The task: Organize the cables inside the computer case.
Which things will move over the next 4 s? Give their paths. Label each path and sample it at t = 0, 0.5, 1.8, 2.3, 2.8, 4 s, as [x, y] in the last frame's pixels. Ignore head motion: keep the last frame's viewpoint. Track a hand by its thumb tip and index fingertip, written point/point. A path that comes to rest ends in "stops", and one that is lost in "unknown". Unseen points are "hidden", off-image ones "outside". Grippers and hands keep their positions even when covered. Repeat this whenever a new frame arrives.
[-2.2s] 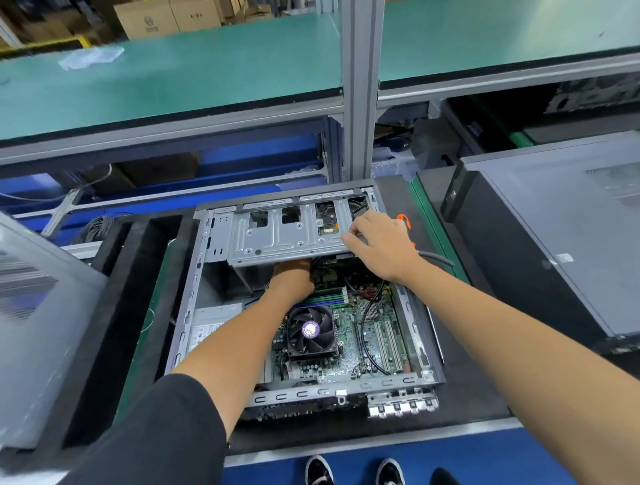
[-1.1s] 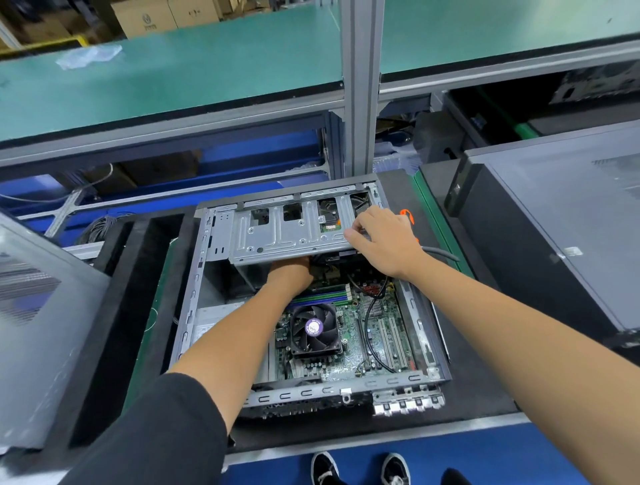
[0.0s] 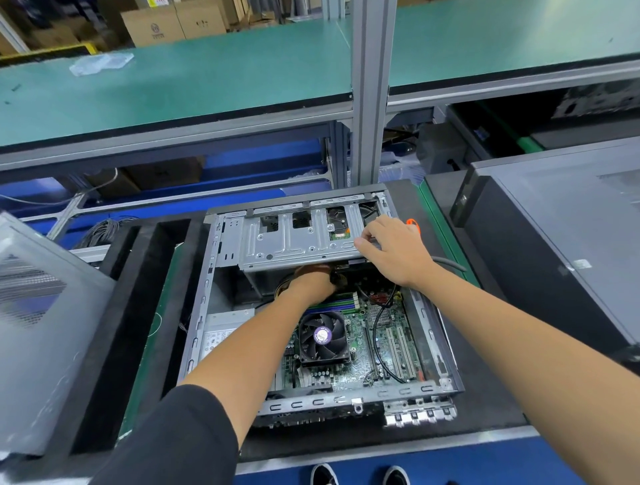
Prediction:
yellow and black power cable bundle: [283, 284] [283, 286] [285, 289] [287, 287] [284, 289] [269, 288]

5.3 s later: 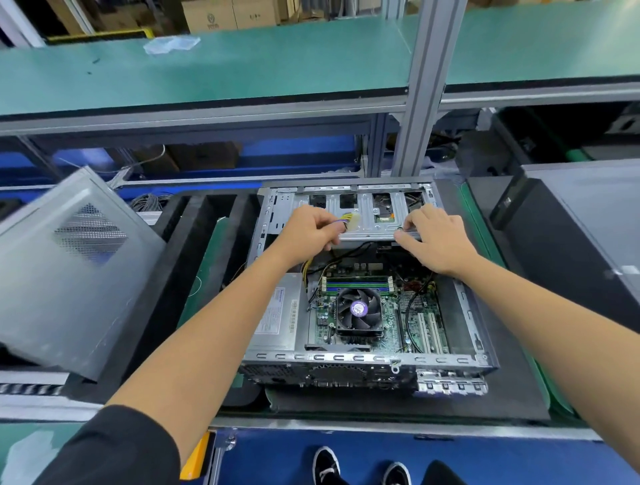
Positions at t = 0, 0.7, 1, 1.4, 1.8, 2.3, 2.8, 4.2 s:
yellow and black power cable bundle: [308, 262] [340, 252] [344, 258] [337, 251] stops
left hand: [340, 224]/[340, 239] [333, 256]/[335, 252] [335, 258]/[334, 263] [365, 305]/[362, 272] [368, 338]/[382, 275] [390, 333]/[397, 313] [404, 357]/[417, 350] [392, 335]/[396, 337]

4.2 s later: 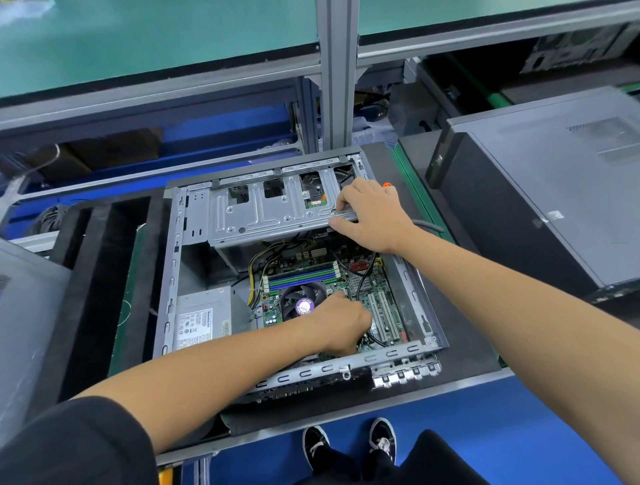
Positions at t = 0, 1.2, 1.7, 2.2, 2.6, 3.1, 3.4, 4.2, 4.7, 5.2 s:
long black cable: [358, 293] [358, 292] [358, 291] [358, 294] [361, 287] [357, 302] [357, 302] [357, 302] [357, 302] [343, 302]
left hand: [344, 325]/[346, 330] [343, 328]/[346, 333] [345, 330]/[343, 334] [358, 334]/[351, 337] [357, 325]/[360, 322] [339, 297]/[341, 277] [321, 301]/[330, 270] [311, 254]/[300, 258] [372, 277]/[363, 255] [359, 272]/[344, 272]
right hand: [331, 215]/[340, 209] [330, 215]/[340, 208] [330, 215]/[340, 208] [331, 216]/[341, 209] [330, 215]/[340, 209] [345, 192]/[355, 213] [355, 196]/[341, 201] [338, 184]/[344, 187] [332, 182]/[345, 191] [330, 186]/[345, 190]

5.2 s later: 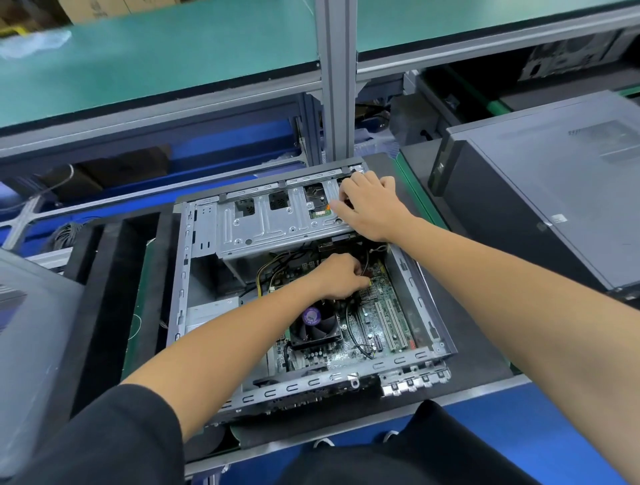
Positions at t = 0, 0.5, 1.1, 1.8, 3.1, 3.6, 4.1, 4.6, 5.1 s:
long black cable: [349, 310] [353, 311] [359, 311] [362, 309] [365, 308] stops
left hand: [364, 279]/[350, 280] [359, 262]/[350, 259] [378, 254]/[369, 238] [372, 250]/[370, 239] [373, 253]/[372, 241] [372, 255]/[372, 241] [373, 252]/[374, 235] stops

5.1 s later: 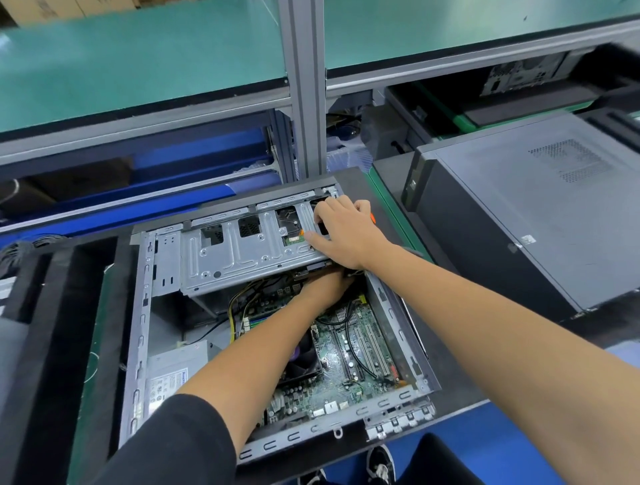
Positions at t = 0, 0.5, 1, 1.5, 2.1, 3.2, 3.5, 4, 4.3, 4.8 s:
yellow and black power cable bundle: [235, 299] [235, 299] [235, 299] [235, 299] [235, 299] [235, 299] [235, 299] [244, 329] [253, 289] [251, 288]
long black cable: [347, 330] [337, 336] [330, 351] [328, 346] [328, 346] [337, 321] [336, 320] [326, 345] stops
black cable with yellow connector: [362, 299] [360, 296] [357, 292] [354, 287] [296, 315] hidden hidden hidden hidden hidden
left hand: [350, 274]/[348, 252] [342, 300]/[337, 301] [344, 334]/[315, 316] [337, 310]/[317, 317] [272, 322]/[277, 299] [385, 371]/[401, 367] [382, 372]/[401, 366] [257, 313]/[250, 321] [245, 350]/[231, 348] [238, 349]/[242, 327]

